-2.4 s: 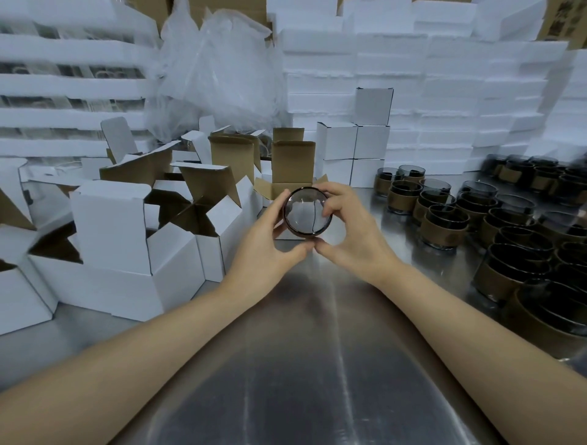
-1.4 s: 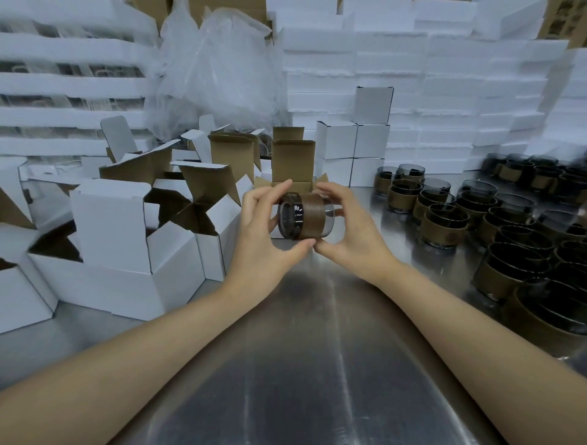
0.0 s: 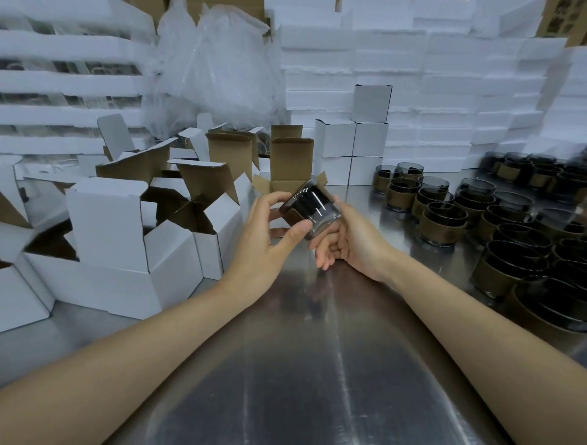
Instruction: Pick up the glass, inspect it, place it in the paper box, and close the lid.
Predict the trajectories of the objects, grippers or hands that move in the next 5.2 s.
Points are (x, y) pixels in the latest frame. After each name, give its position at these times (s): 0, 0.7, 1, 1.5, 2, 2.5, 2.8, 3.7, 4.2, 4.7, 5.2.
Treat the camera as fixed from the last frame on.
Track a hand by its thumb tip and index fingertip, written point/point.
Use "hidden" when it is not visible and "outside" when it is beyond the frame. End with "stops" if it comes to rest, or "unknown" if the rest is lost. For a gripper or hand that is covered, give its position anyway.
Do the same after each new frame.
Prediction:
smoked glass with brown sleeve: (310, 210) (308, 220) (306, 214) (305, 214) (330, 183) (318, 188) (307, 197) hidden hidden hidden hidden
small white paper box: (290, 193) (290, 193) (290, 193) (290, 193) (295, 206) (298, 220) (304, 227) (302, 230) (308, 233) stops
left hand: (309, 221)/(299, 195) (294, 243)/(302, 186) (297, 241)/(301, 186) (312, 238)/(295, 187) (297, 228)/(295, 199) (289, 220)/(298, 218) (294, 222)/(304, 219) (302, 227)/(309, 205) (300, 229)/(279, 178) (296, 210)/(286, 186) (288, 211)/(287, 191)
right hand: (333, 195)/(309, 249) (325, 197)/(305, 211) (321, 207)/(306, 201) (318, 206)/(317, 190) (350, 175)/(355, 180) (333, 185)/(343, 177) (319, 200)/(325, 192) (322, 200)/(312, 198) (329, 206)/(323, 187) (324, 206)/(321, 175) (313, 210)/(307, 197)

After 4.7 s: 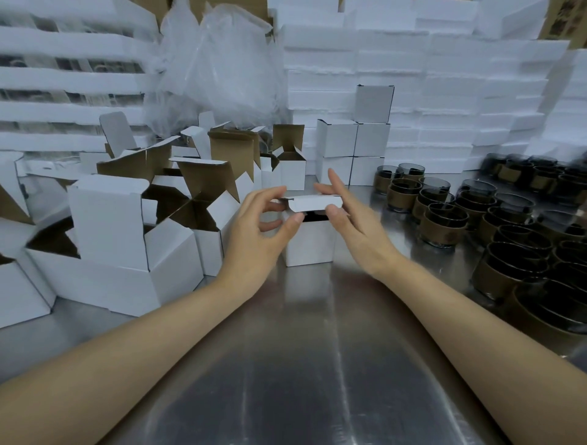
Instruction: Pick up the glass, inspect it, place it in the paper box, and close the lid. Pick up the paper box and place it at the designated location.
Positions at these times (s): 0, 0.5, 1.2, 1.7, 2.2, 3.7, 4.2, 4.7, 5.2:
small white paper box: (309, 234) (306, 234) (308, 234) (313, 223) (341, 194) (339, 102) stops
small white paper box: (289, 170) (289, 170) (289, 170) (289, 170) (289, 170) (284, 165) (308, 172) (316, 227) (317, 232)
left hand: (297, 209)/(287, 185) (289, 210)/(288, 190) (312, 227)/(306, 206) (305, 239)/(288, 187) (305, 252)/(301, 209) (304, 243)/(310, 236) (300, 241)/(302, 216) (308, 225)/(283, 187) (323, 245)/(324, 191)
right hand: (325, 206)/(322, 175) (315, 209)/(308, 197) (307, 226)/(301, 213) (313, 213)/(320, 205) (325, 212)/(355, 178) (305, 174)/(296, 153) (311, 185)/(317, 184) (335, 200)/(320, 205) (328, 207)/(326, 205)

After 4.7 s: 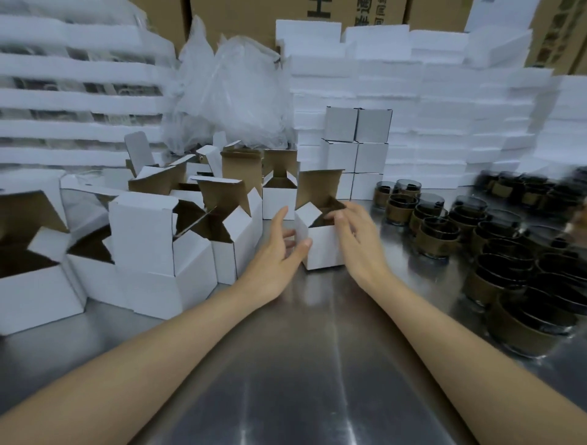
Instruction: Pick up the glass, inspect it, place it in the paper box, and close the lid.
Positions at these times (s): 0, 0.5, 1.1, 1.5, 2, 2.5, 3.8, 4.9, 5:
smoked glass with brown sleeve: (437, 239) (437, 239) (437, 239) (437, 239) (353, 239) (340, 244) (317, 254) stops
small white paper box: (320, 239) (324, 242) (328, 243) (318, 237) (316, 237) (307, 224) stops
left hand: (313, 236)/(290, 202) (326, 255)/(327, 206) (318, 252)/(300, 222) (300, 243)/(287, 205) (302, 251)/(302, 205) (319, 268)/(314, 217) (318, 269)/(317, 222) (304, 269)/(308, 230) (305, 269)/(309, 230)
right hand: (337, 214)/(323, 218) (331, 220)/(328, 219) (346, 217)/(348, 240) (386, 227)/(393, 207) (364, 223)/(354, 203) (332, 250)/(351, 250) (321, 277)/(311, 243) (311, 270)/(327, 246) (311, 269)/(327, 246)

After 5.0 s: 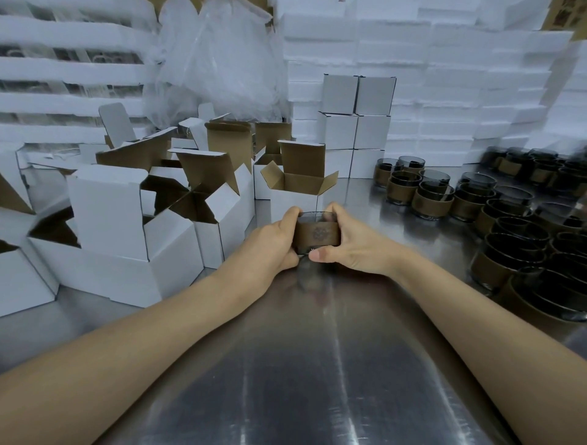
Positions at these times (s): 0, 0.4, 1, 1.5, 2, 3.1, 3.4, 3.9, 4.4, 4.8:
smoked glass with brown sleeve: (317, 233) (317, 234) (312, 231) (309, 213) (299, 208) (304, 207) (305, 205) (299, 206) (300, 206) (304, 212)
left hand: (300, 251)/(304, 209) (300, 251)/(306, 209) (307, 253)/(296, 189) (317, 239)/(305, 191) (312, 235)/(287, 188) (313, 229)/(290, 175) (311, 220)/(289, 174) (306, 229)/(291, 186) (307, 234)/(287, 172) (300, 233)/(289, 182)
right hand: (307, 251)/(324, 226) (306, 253)/(324, 227) (307, 254)/(315, 221) (303, 239)/(306, 185) (316, 234)/(308, 179) (312, 229)/(320, 186) (315, 227)/(317, 190) (331, 210)/(324, 186) (308, 230)/(309, 177) (312, 234)/(309, 188)

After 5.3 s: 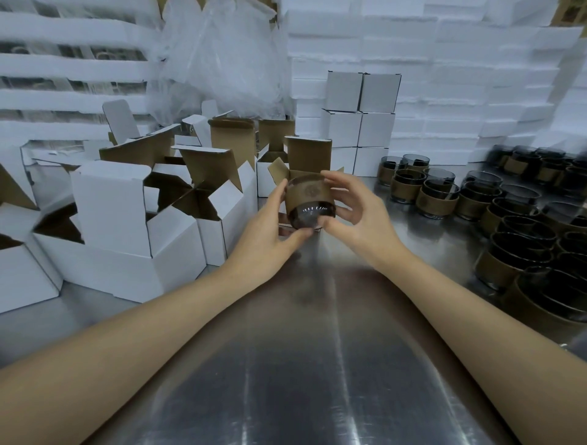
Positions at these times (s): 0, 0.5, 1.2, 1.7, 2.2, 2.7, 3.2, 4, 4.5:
smoked glass with brown sleeve: (310, 202) (314, 202) (315, 187) (325, 176) (324, 179) (321, 190) (326, 205) (326, 205) hidden
small white paper box: (305, 171) (305, 171) (305, 171) (309, 208) (322, 214) (325, 227) stops
left hand: (314, 225)/(291, 171) (309, 207)/(307, 190) (290, 197)/(292, 175) (305, 236)/(309, 195) (307, 232)/(312, 213) (307, 228)/(310, 222) (305, 220)/(304, 196) (314, 221)/(316, 200) (317, 220)/(318, 191)
right hand: (318, 219)/(320, 178) (327, 195)/(328, 197) (318, 217)/(336, 177) (314, 212)/(339, 175) (337, 185)/(335, 157) (338, 195)/(325, 190) (344, 188)/(324, 191) (362, 179)/(363, 160) (332, 205)/(325, 185)

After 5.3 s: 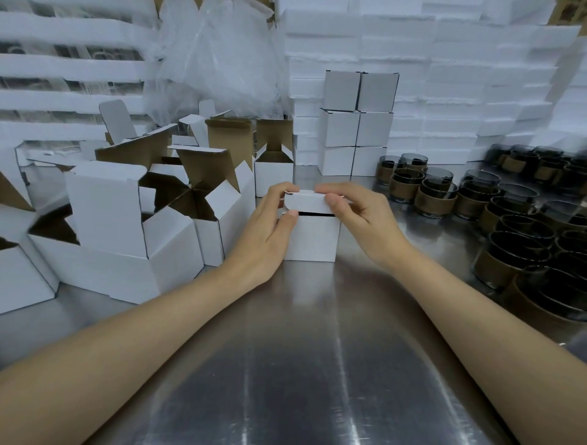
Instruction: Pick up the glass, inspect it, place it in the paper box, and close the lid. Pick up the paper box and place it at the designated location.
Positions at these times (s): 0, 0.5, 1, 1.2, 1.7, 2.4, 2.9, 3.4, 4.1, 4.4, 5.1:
small white paper box: (312, 230) (313, 227) (312, 230) (309, 229) (309, 229) (323, 192) (316, 171) (306, 161) (307, 150) (307, 150) hidden
small white paper box: (273, 172) (273, 172) (273, 172) (273, 172) (273, 172) (273, 172) (273, 172) (273, 172) (272, 168) (288, 168) (311, 211)
left hand: (294, 206)/(303, 191) (303, 206)/(307, 193) (293, 201)/(298, 205) (286, 200)/(297, 201) (279, 198)/(289, 182) (279, 215)/(293, 205) (289, 218)/(305, 219) (293, 222)/(308, 224) (296, 227)/(310, 228) (293, 223)/(305, 219) (298, 221)/(288, 189)
right hand: (326, 193)/(314, 188) (316, 209)/(308, 194) (328, 201)/(302, 194) (325, 210)/(306, 182) (323, 192)/(307, 194) (332, 206)/(332, 180) (334, 180)/(321, 159) (315, 182)/(298, 173) (296, 177)/(285, 154) (298, 167)/(303, 160) (328, 188)/(324, 172)

